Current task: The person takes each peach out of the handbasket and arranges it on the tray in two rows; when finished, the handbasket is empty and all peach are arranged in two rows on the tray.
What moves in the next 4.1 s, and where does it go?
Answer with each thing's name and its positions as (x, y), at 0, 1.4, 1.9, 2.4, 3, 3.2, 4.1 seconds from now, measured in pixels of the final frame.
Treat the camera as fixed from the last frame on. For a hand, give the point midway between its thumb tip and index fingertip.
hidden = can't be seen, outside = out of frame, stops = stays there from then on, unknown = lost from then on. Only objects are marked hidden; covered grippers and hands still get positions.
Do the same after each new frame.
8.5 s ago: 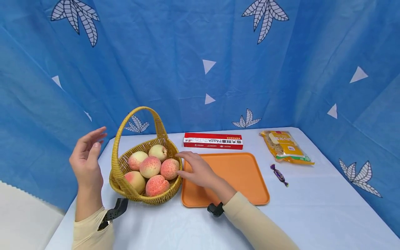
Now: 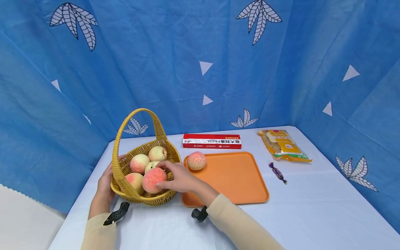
deep pink peach: (154, 181) (177, 161) (196, 151) (211, 149) (215, 157) stops
right hand: (154, 178) (180, 159) (196, 148) (211, 146) (215, 154) stops

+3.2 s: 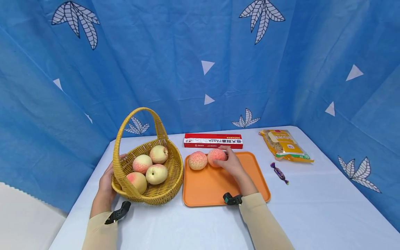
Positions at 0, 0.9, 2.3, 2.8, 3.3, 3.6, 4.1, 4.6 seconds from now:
right hand: (216, 155) (217, 154) (184, 161) (170, 167) (161, 173) (157, 175) (152, 176) (151, 176)

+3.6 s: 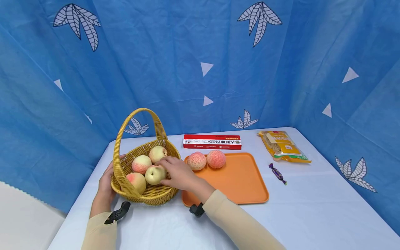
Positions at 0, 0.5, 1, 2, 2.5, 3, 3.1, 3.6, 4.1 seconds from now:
pale yellow peach with pink tip: (155, 175) (155, 175) (155, 176) (154, 174) (155, 172) (160, 170) (162, 169) (172, 160) (189, 151)
right hand: (156, 175) (152, 176) (151, 176) (154, 174) (157, 171) (163, 170) (165, 169) (176, 158) (192, 148)

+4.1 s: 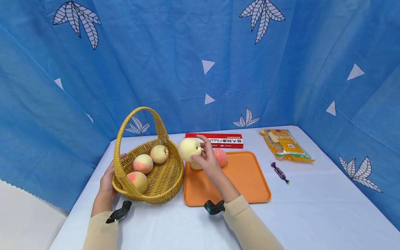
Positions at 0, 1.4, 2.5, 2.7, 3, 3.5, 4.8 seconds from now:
pale yellow peach with pink tip: (190, 150) (225, 144) (236, 153) (236, 154) (238, 156) (237, 158) (239, 160)
right hand: (193, 146) (226, 143) (237, 152) (237, 153) (236, 154) (234, 156) (210, 148)

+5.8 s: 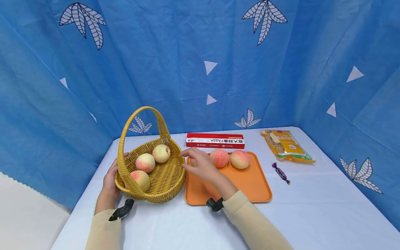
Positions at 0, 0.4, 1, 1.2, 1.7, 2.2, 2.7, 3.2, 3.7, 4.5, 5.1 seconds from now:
yellow peach with red blush: (139, 181) (139, 181) (139, 181) (139, 181) (139, 181) (139, 181) (141, 180) (141, 181) (143, 181) (145, 177) (150, 173)
right hand: (179, 162) (165, 173) (150, 184) (146, 184) (140, 184) (138, 182) (140, 182) (138, 181) (141, 182) (142, 178) (146, 174)

